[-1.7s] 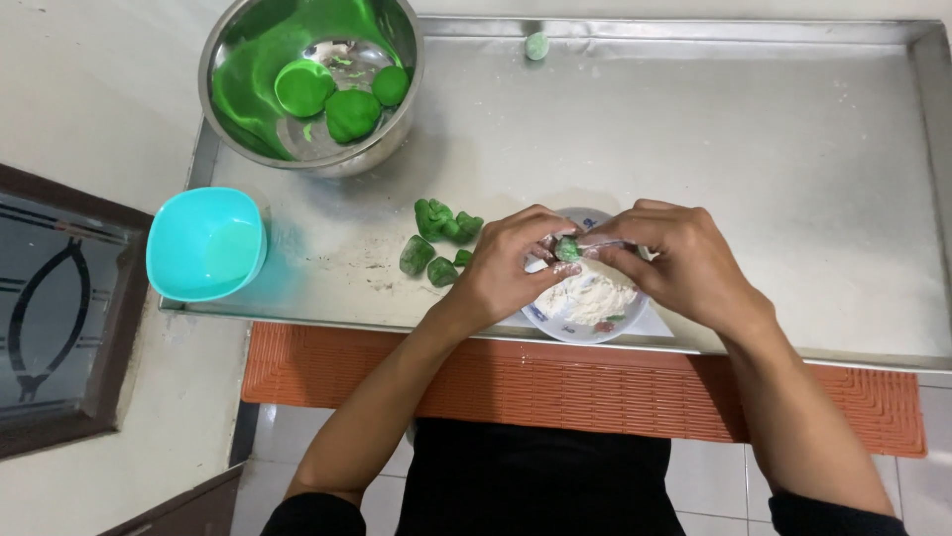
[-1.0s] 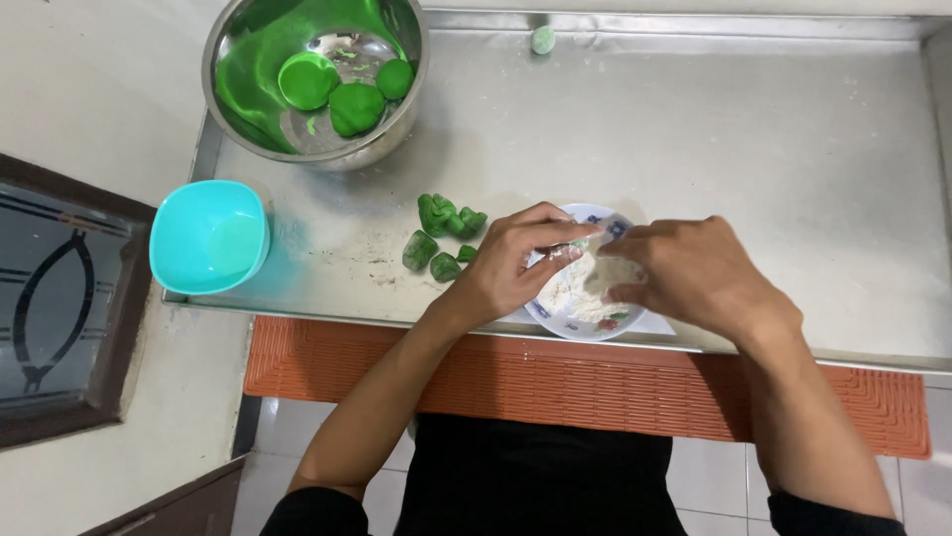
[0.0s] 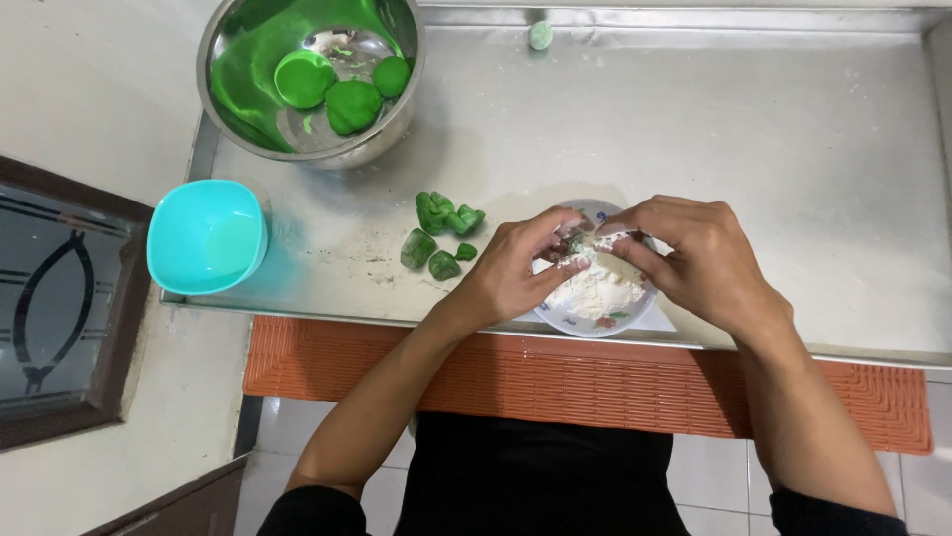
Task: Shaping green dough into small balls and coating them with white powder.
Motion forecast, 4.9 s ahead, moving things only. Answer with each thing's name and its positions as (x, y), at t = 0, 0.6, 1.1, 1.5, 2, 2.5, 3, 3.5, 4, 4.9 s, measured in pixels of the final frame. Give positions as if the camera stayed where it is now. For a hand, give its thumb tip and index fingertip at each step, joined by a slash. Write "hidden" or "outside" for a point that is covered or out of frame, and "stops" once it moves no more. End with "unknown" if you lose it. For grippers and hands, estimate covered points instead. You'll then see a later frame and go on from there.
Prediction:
small green dough ball: (576, 244) (580, 257) (584, 244) (584, 252) (586, 248) (576, 236) (586, 257) stops
left hand: (582, 266)/(589, 225) (586, 274)/(592, 240) (586, 267)/(594, 221) (592, 267)/(598, 230) (589, 262)/(597, 231) (572, 254)/(588, 213) (585, 278)/(589, 231) (594, 271)/(605, 239) stops
right hand: (610, 242)/(604, 240) (604, 250)/(590, 253) (610, 227)/(615, 252) (589, 245)/(579, 260) (605, 231)/(598, 259) (612, 296)/(617, 306) (612, 250)/(598, 240) (624, 224)/(619, 223) (596, 239)/(585, 265) (605, 250)/(593, 263)

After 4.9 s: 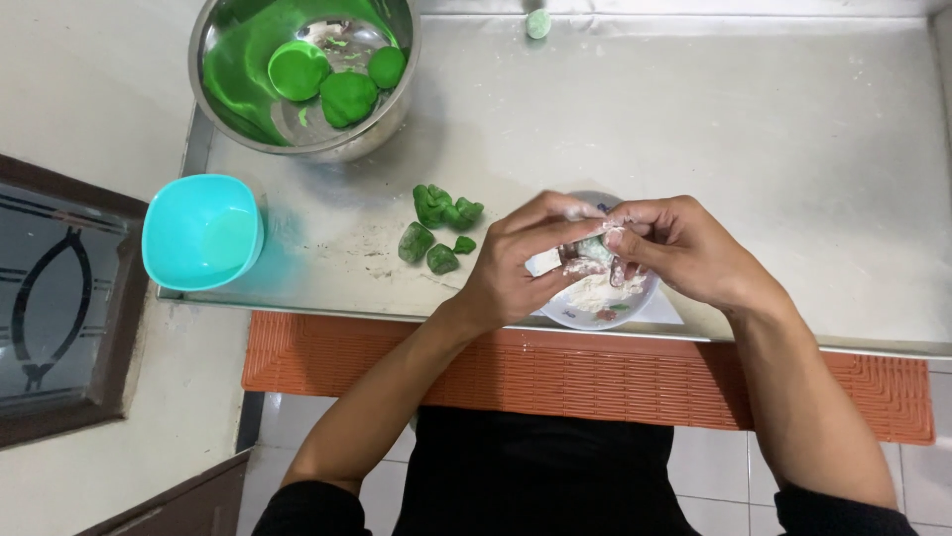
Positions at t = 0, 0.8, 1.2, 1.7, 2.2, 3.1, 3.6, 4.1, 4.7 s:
small green dough ball: (593, 249) (593, 255) (592, 252) (591, 243) (593, 242) (590, 247) (589, 249) (585, 251) (580, 234)
left hand: (599, 262)/(605, 226) (596, 264)/(604, 230) (600, 264)/(602, 225) (595, 259)/(602, 218) (588, 255)/(598, 220) (595, 257)/(604, 222) (595, 253)/(599, 227) (591, 252)/(594, 230) (577, 247)/(587, 221)
right hand: (605, 241)/(593, 254) (599, 243)/(597, 256) (603, 244)/(595, 254) (587, 253)/(582, 256) (612, 215)/(592, 250) (594, 238)/(570, 249) (587, 242)/(572, 252) (594, 248)/(581, 244) (603, 290)/(603, 280)

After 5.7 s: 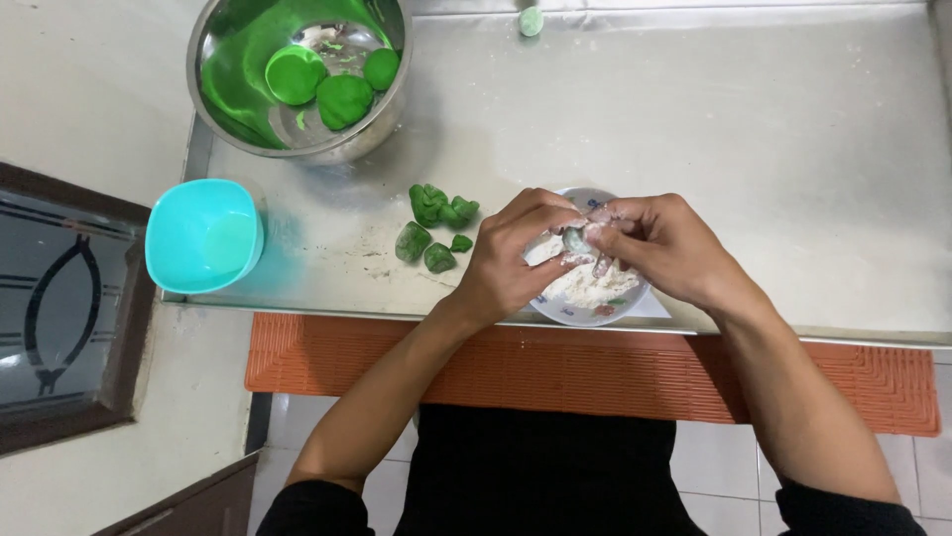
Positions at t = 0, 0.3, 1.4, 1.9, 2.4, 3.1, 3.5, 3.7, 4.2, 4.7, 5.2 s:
left hand: (584, 249)/(588, 224) (586, 249)/(588, 224) (584, 247)/(585, 222) (581, 247)/(589, 220) (584, 252)/(584, 209) (582, 247)/(588, 215) (588, 246)/(591, 215) (586, 248)/(589, 217) (575, 240)/(591, 211) (578, 234)/(606, 205) (579, 246)/(583, 214)
right hand: (585, 235)/(577, 246) (580, 248)/(573, 239) (599, 219)/(587, 249) (595, 222)/(591, 246) (590, 227)/(581, 254) (574, 239)/(571, 240) (580, 239)/(573, 238) (583, 229)/(573, 229) (612, 206)/(606, 212) (622, 205)/(630, 248) (603, 225)/(594, 238)

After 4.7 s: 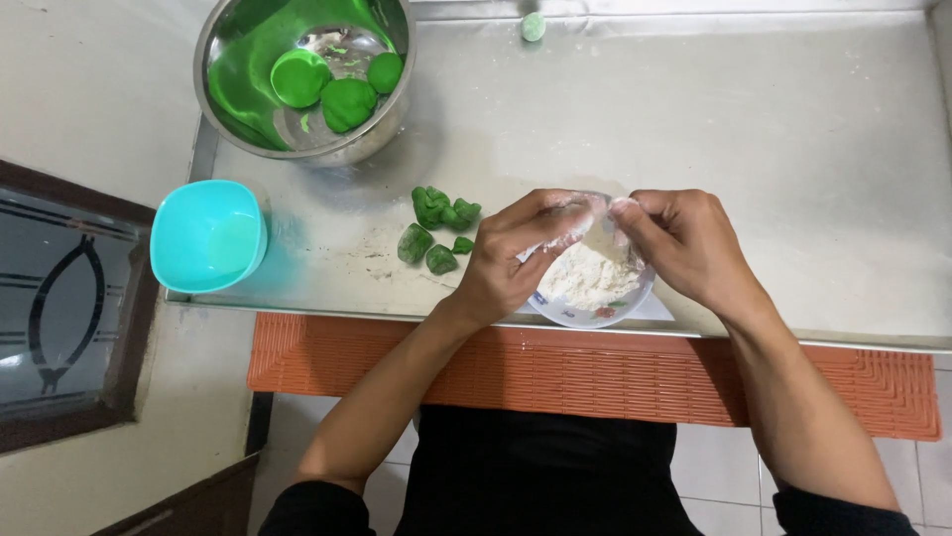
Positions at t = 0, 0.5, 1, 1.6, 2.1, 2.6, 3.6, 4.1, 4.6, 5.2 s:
left hand: (580, 234)/(608, 206) (580, 246)/(585, 214) (585, 246)/(588, 209) (587, 250)/(587, 222) (580, 241)/(590, 218) (569, 228)/(594, 212) (573, 249)/(584, 205) (572, 246)/(583, 221) (585, 241)/(582, 196) (572, 238)/(580, 205)
right hand: (623, 206)/(631, 248) (605, 226)/(596, 238) (628, 210)/(626, 232) (602, 219)/(601, 223) (615, 211)/(618, 219) (569, 250)/(587, 231) (594, 248)/(599, 230) (578, 233)/(578, 240) (604, 217)/(588, 237) (587, 220)/(586, 226)

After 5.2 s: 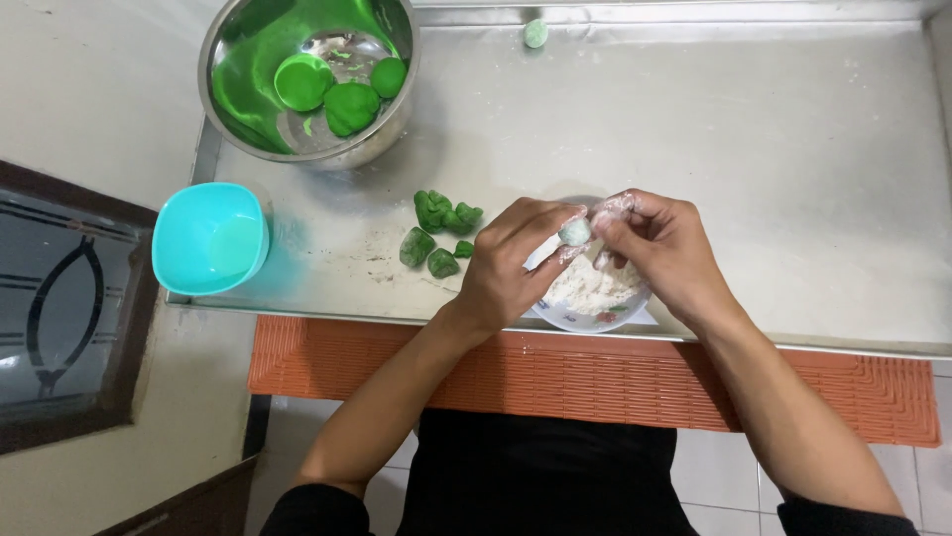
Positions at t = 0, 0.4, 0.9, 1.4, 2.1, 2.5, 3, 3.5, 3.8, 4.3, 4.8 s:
small green dough ball: (574, 232) (578, 240) (577, 228) (581, 234) (584, 234) (581, 237) (581, 240) (577, 235) (579, 233) (532, 193) (439, 159)
left hand: (575, 244)/(583, 211) (577, 250)/(585, 221) (581, 241)/(587, 206) (580, 248)/(588, 216) (580, 246)/(589, 214) (582, 248)/(592, 214) (580, 248)/(591, 218) (580, 244)/(587, 211) (578, 243)/(584, 215) (537, 210)/(526, 171) (454, 169)/(437, 136)
right hand: (589, 226)/(588, 231) (588, 228)/(592, 233) (603, 219)/(612, 219) (586, 240)/(580, 231) (581, 240)/(578, 238) (577, 240)/(574, 238) (580, 238)/(573, 239) (590, 226)/(573, 236) (591, 223)/(573, 241) (551, 177)/(535, 200) (561, 138)/(569, 139)

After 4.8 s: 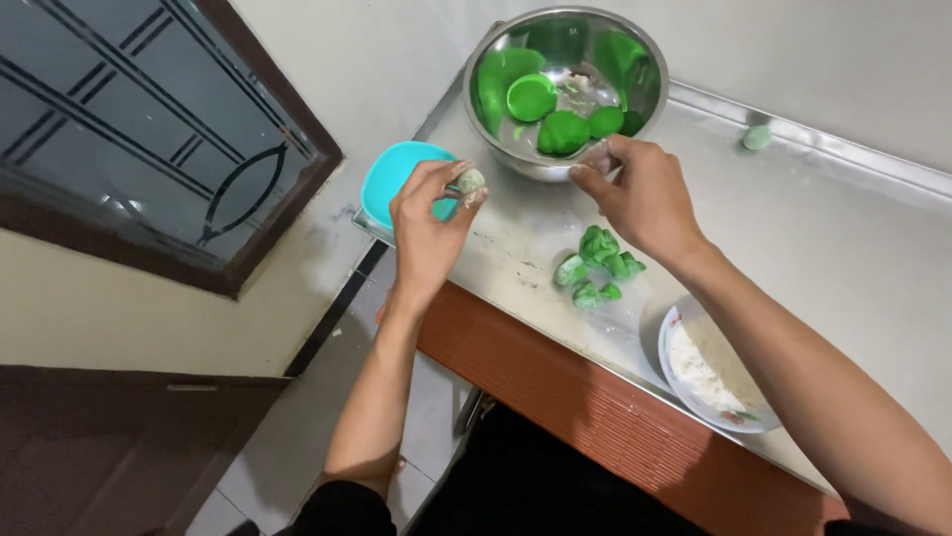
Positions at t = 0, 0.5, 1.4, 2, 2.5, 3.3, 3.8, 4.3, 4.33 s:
small green dough ball: (470, 183) (502, 197) (578, 243) (582, 246) (583, 243) (582, 246) (583, 247) (569, 224) (561, 214)
left hand: (482, 193)/(471, 163) (516, 211)/(507, 174) (574, 254)/(583, 228) (580, 259)/(590, 234) (588, 258)/(588, 222) (589, 264)/(588, 222) (585, 258)/(587, 226) (573, 241)/(573, 210) (566, 227)/(565, 195)
right hand: (578, 172)/(585, 173) (562, 195)/(562, 219) (589, 242)/(576, 252) (590, 235)/(576, 259) (595, 232)/(578, 257) (589, 234)/(576, 257) (595, 235)/(580, 261) (604, 217)/(588, 240) (612, 216)/(595, 233)

